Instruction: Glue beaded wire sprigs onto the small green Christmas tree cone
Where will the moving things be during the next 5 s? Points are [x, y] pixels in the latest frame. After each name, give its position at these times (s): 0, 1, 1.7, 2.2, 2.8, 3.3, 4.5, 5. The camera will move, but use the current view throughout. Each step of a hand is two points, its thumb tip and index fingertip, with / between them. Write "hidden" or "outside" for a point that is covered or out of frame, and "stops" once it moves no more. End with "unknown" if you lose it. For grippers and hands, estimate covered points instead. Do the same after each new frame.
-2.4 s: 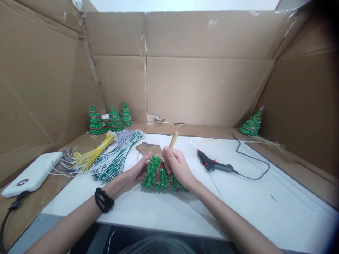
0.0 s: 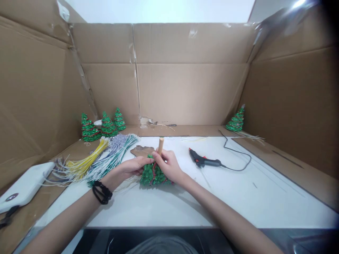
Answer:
small green beaded Christmas tree: [156, 174] [163, 167] stops
wooden-handled tool: [160, 146] [183, 134] [201, 112] [222, 87] [218, 95] hidden [207, 115] [203, 118]
thin yellow wire strand: [193, 139] hidden hidden [185, 112] [183, 107] [230, 91] [182, 102] [179, 102]
left hand: [157, 158]/[150, 166] [125, 137]/[123, 140] [122, 77]/[132, 102] [178, 95]/[185, 93] [183, 105]/[190, 108] [169, 122]/[175, 112] [182, 98]/[180, 113] [176, 103]/[170, 118]
right hand: [153, 153]/[159, 163] [182, 132]/[182, 130] [201, 113]/[199, 113] [188, 83]/[185, 93] [186, 85]/[184, 94] outside [188, 94]/[188, 105] [186, 100]/[183, 109]

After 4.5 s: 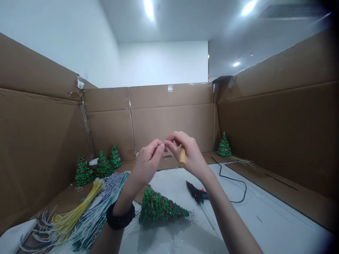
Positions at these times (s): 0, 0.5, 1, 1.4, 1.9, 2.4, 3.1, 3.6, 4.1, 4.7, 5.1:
wooden-handled tool: [182, 156] [181, 158] [177, 166] [186, 151] [199, 147] [236, 142] [245, 135] [247, 141] [229, 145] [167, 157] [171, 163]
thin yellow wire strand: [165, 147] [163, 147] [163, 148] [160, 141] [167, 144] [186, 141] [187, 138] [189, 139] [169, 148] [162, 156] [160, 161]
left hand: [164, 144]/[165, 155] [161, 148]/[158, 159] [161, 147]/[155, 160] [160, 141]/[161, 153] [165, 147]/[170, 149] [166, 157]/[166, 161] [166, 155]/[166, 158] [166, 154]/[166, 158] [160, 152]/[159, 155] [163, 157]/[163, 160] [158, 161]/[156, 168]
right hand: [167, 142]/[168, 149] [167, 146]/[166, 152] [167, 148]/[168, 157] [162, 141]/[159, 142] [172, 135]/[176, 137] [210, 123]/[214, 128] [210, 123]/[218, 123] [218, 123]/[222, 126] [206, 124]/[198, 130] [170, 157]/[165, 157] [175, 162]/[168, 163]

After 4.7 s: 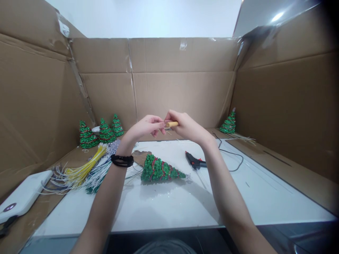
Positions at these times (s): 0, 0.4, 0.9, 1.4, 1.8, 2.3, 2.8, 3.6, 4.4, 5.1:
small green beaded Christmas tree: [160, 171] [160, 171] [161, 171] [162, 174] [162, 161] [159, 161] [159, 163] stops
wooden-handled tool: [172, 125] [176, 131] [172, 161] [173, 162] [174, 156] [173, 161] [170, 158] [164, 166] [161, 167] [168, 165]
thin yellow wire strand: [166, 124] [164, 129] [194, 154] hidden hidden hidden hidden [193, 164] [189, 162] [162, 156]
left hand: [167, 125]/[166, 128] [162, 128]/[158, 135] [150, 168]/[146, 173] [152, 175]/[149, 180] [157, 149]/[151, 155] [153, 149]/[152, 158] [152, 149]/[149, 157] [154, 153]/[157, 157] [157, 161]/[156, 163] [155, 162]/[153, 166]
right hand: [175, 126]/[169, 126] [180, 130]/[172, 131] [172, 158]/[169, 159] [174, 159]/[169, 159] [173, 153]/[171, 154] [176, 162]/[171, 163] [172, 160]/[170, 162] [164, 158]/[162, 162] [168, 162]/[158, 155] [165, 153]/[165, 156]

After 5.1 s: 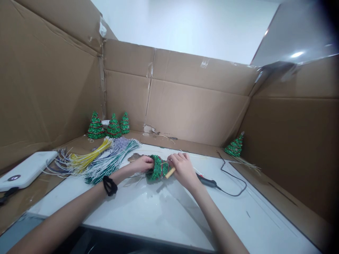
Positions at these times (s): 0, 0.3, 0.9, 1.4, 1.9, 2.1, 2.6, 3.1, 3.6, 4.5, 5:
wooden-handled tool: [171, 173] [168, 174] [175, 170] [176, 170] [176, 171] [175, 171] [202, 155] [174, 168] [169, 172] [170, 171] [173, 175]
right hand: [170, 160]/[169, 163] [169, 160]/[169, 163] [172, 159]/[173, 164] [173, 160]/[173, 165] [169, 160]/[171, 167] [169, 159]/[167, 162] [189, 148]/[191, 158] [168, 161]/[167, 165] [164, 163]/[162, 166] [167, 161]/[167, 166] [168, 164]/[167, 167]

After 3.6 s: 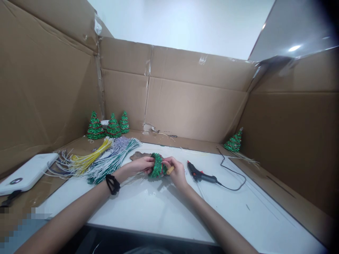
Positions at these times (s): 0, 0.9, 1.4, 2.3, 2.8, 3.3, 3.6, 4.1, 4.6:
wooden-handled tool: [171, 170] [171, 169] [174, 172] [174, 168] [172, 166] [205, 156] [202, 175] [209, 194] [203, 199]
black hot glue gun: [198, 174] [198, 174] [198, 174] [198, 174] [198, 174] [198, 174] [194, 172] [194, 174] [189, 178]
right hand: [165, 161]/[163, 164] [168, 159]/[168, 164] [169, 162]/[169, 165] [169, 161]/[168, 164] [170, 160]/[171, 166] [198, 155]/[192, 157] [207, 177]/[197, 173] [193, 176]/[194, 173] [188, 181]/[188, 177]

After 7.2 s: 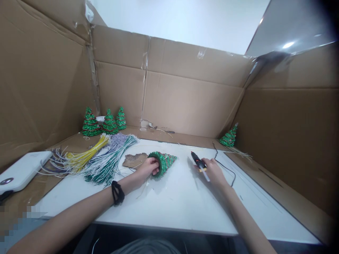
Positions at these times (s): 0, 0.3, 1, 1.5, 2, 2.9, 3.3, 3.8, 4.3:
wooden-handled tool: [203, 170] [204, 174] [185, 164] [170, 157] [171, 159] [173, 153] [169, 156] [165, 157] [165, 157]
black hot glue gun: [199, 162] [195, 166] [197, 171] stops
right hand: [196, 166]/[200, 166] [199, 173]/[196, 168] [195, 160]/[190, 160] [171, 158]/[167, 158] [171, 157]/[167, 158] [165, 152]/[168, 156] [162, 151]/[160, 152] [157, 155]/[155, 151] [158, 157]/[156, 152]

